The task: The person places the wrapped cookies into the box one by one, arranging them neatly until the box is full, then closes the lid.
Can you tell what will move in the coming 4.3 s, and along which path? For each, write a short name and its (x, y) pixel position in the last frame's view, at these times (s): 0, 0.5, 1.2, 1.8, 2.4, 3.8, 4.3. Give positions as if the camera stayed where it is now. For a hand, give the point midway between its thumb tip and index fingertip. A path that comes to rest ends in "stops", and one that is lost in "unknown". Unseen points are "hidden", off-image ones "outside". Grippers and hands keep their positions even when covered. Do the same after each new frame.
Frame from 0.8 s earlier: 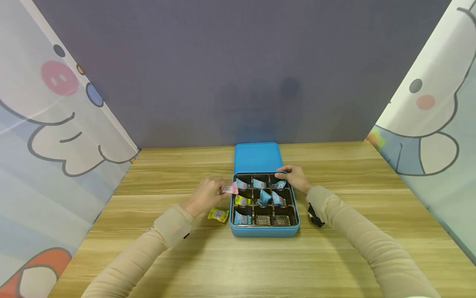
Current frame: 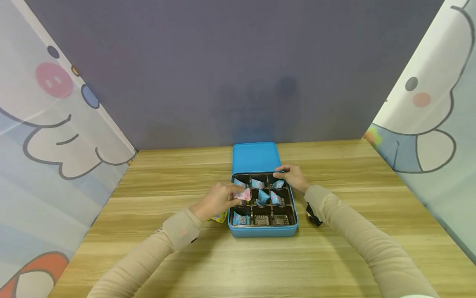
pink wrapped cookie: (242, 195) (250, 199) (260, 209) (262, 210) (261, 210) (261, 214) (264, 214)
left hand: (243, 199) (251, 204) (261, 213) (263, 215) (263, 215) (263, 218) (266, 221)

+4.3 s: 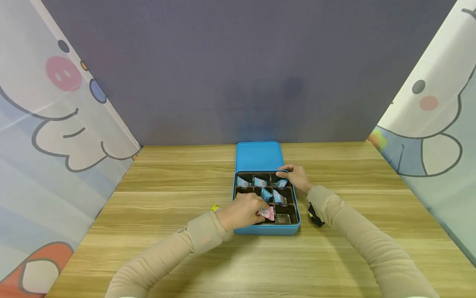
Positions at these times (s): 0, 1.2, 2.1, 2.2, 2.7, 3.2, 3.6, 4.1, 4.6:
left hand: (268, 219) (269, 218) (269, 216) (268, 215) (261, 213) (238, 204) (221, 202) (216, 205) (219, 215)

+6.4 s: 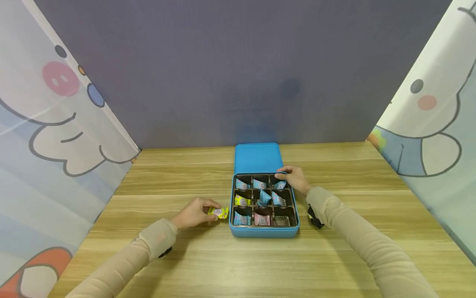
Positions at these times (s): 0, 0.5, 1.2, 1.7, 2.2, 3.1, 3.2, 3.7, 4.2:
yellow wrapped cookie: (219, 212) (217, 207) (216, 202) (225, 202) (234, 206) (255, 210) (258, 211) (267, 216) (279, 219)
left hand: (218, 218) (216, 213) (215, 206) (223, 207) (235, 211) (258, 215) (260, 215) (269, 221) (281, 224)

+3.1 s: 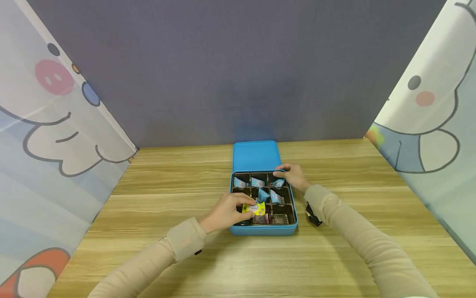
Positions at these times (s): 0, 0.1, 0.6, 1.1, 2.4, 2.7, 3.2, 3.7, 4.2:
yellow wrapped cookie: (254, 209) (256, 210) (265, 214) (277, 218) (284, 215) (284, 215) (282, 217) stops
left hand: (256, 213) (258, 214) (268, 219) (279, 222) (288, 220) (287, 220) (287, 218) (286, 215) (285, 213)

